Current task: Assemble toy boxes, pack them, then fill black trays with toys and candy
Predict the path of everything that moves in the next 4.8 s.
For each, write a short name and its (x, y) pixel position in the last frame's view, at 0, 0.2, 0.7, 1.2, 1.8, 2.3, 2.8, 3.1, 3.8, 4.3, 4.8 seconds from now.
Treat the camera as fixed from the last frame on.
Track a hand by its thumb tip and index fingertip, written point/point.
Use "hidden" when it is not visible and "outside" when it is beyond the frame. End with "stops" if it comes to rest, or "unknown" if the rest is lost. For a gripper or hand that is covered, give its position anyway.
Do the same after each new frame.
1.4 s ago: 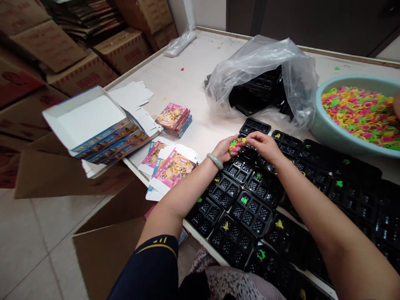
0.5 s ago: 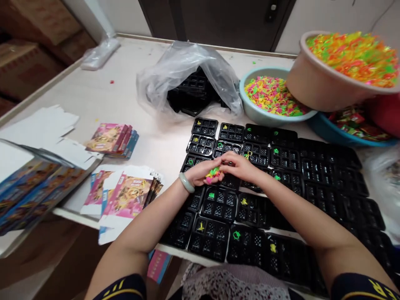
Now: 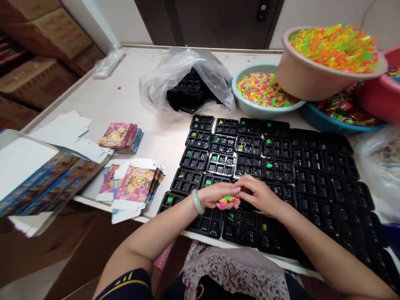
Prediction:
handful of pink, green and yellow toys: (228, 202) (235, 201) (225, 181) (223, 175) (220, 174) (224, 171) (240, 168) (261, 159) (292, 167) (311, 185) (300, 180)
small yellow toy: hidden hidden hidden hidden hidden (302, 128) (299, 128) (302, 128) (303, 139) (305, 149) (305, 149)
small pink ring-shaped toy: hidden hidden hidden hidden hidden hidden hidden hidden hidden (314, 176) (306, 170)
left hand: (243, 190)/(242, 198) (248, 189)/(248, 197) (233, 167)/(234, 173) (229, 164)/(231, 169) (225, 161)/(228, 166) (230, 159)/(231, 164) (248, 157)/(247, 162) (272, 149)/(269, 154) (310, 156)/(302, 163) (331, 175)/(317, 181) (312, 171)/(309, 176)
right hand: (238, 193)/(233, 190) (248, 166)/(245, 165) (245, 142)/(243, 143) (247, 137)/(245, 139) (243, 146)/(241, 146) (304, 129)/(299, 126) (302, 128)/(299, 126) (304, 127)/(301, 126) (303, 149)/(297, 145) (323, 179)/(316, 178) (317, 173)/(308, 171)

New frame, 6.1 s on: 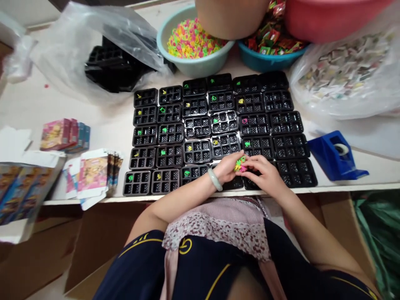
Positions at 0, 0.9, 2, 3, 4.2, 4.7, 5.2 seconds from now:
handful of pink, green and yellow toys: (240, 165) (243, 165) (239, 158) (259, 155) (264, 127) (262, 124) (265, 115)
left hand: (247, 150)/(249, 158) (250, 151)/(254, 159) (250, 145)/(249, 154) (274, 153)/(270, 158) (273, 110)/(273, 123) (272, 116)/(271, 118) (280, 108)/(271, 111)
right hand: (244, 171)/(241, 167) (255, 170)/(251, 170) (252, 177)/(251, 177) (281, 161)/(279, 154) (270, 126)/(267, 124) (275, 116)/(272, 115) (278, 113)/(276, 111)

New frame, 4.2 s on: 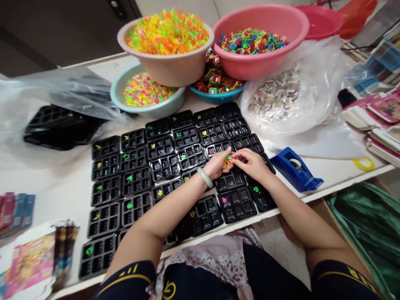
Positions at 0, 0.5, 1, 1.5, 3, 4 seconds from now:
handful of pink, green and yellow toys: (228, 162) (226, 158) (227, 151) (222, 147) (198, 134) hidden
left hand: (232, 146)/(235, 156) (233, 150)/(232, 151) (236, 144)/(231, 145) (230, 141)/(224, 143) (202, 122)/(202, 129) (170, 42)/(163, 36)
right hand: (233, 160)/(231, 158) (235, 150)/(234, 148) (237, 146)/(236, 143) (229, 146)/(228, 140) (215, 118)/(213, 116) (198, 127)/(195, 130)

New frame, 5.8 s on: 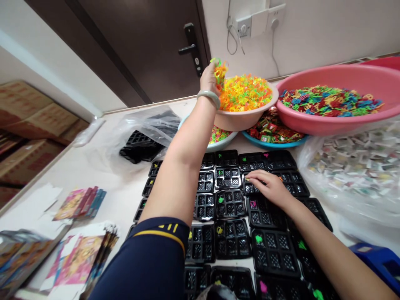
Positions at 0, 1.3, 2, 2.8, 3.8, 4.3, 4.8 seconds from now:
handful of orange and green toy rings: hidden (244, 176) (234, 185) (236, 187) (231, 186) (232, 188) (236, 191)
right hand: (251, 179)/(246, 180) (287, 192)/(287, 184) (271, 175)/(271, 169) (264, 162)/(264, 157) (282, 155)/(280, 153) (296, 151)/(294, 151) (300, 170)/(287, 165)

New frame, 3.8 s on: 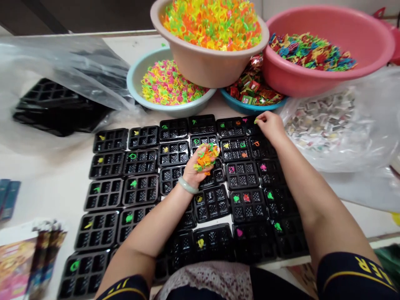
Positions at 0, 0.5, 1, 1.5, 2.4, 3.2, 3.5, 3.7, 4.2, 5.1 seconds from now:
handful of orange and green toy rings: (207, 157) (208, 159) (213, 161) (218, 168) (217, 170) (242, 194) (238, 197) (247, 202) (269, 211) (247, 194)
left hand: (207, 148)/(208, 148) (210, 149)/(210, 149) (216, 152)/(216, 152) (220, 158)/(220, 158) (218, 160)/(218, 160) (246, 185)/(246, 183) (241, 189)/(241, 185) (252, 193)/(251, 189) (278, 204)/(273, 199) (254, 188)/(251, 184)
right hand: (257, 121)/(256, 119) (270, 117)/(268, 118) (272, 135)/(261, 131) (268, 140)/(260, 139) (249, 160)/(247, 160) (252, 197)/(253, 197) (261, 199)/(261, 200) (266, 208)/(264, 194) (287, 217)/(287, 211) (295, 169)/(291, 167)

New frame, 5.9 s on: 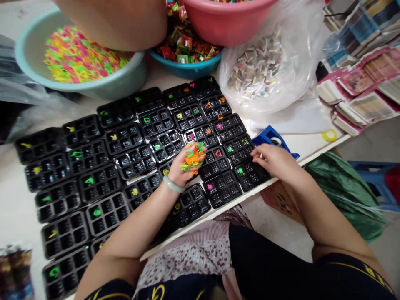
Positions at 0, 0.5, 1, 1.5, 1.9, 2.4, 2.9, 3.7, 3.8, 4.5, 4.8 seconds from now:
handful of orange and green toy rings: (194, 156) (193, 159) (185, 159) (196, 165) (210, 183) (203, 193) (187, 215) (162, 220) (168, 219) (170, 223) (155, 234)
orange toy ring: (261, 156) (259, 165) stops
orange toy ring: hidden hidden (226, 115) (232, 121) (237, 126) stops
green toy ring: hidden hidden hidden hidden (219, 175) (230, 184) hidden hidden hidden hidden hidden
green toy ring: hidden hidden hidden hidden hidden hidden (185, 212) (186, 173) (185, 174) (179, 182) (179, 182)
left hand: (197, 148)/(197, 147) (195, 151)/(196, 150) (187, 150)/(188, 148) (199, 157)/(200, 155) (216, 174)/(217, 171) (210, 182)/(213, 183) (192, 202)/(197, 201) (163, 203)/(169, 206) (170, 205)/(177, 206) (171, 208)/(182, 208) (153, 216)/(163, 216)
right hand: (255, 156)/(251, 156) (230, 126)/(228, 126) (227, 115)/(224, 115) (231, 128)/(227, 125) (221, 176)/(221, 175) (231, 181)/(227, 181) (191, 208)/(185, 204) (187, 171)/(183, 167) (175, 201)/(170, 197) (185, 216)/(181, 212) (157, 230)/(157, 230)

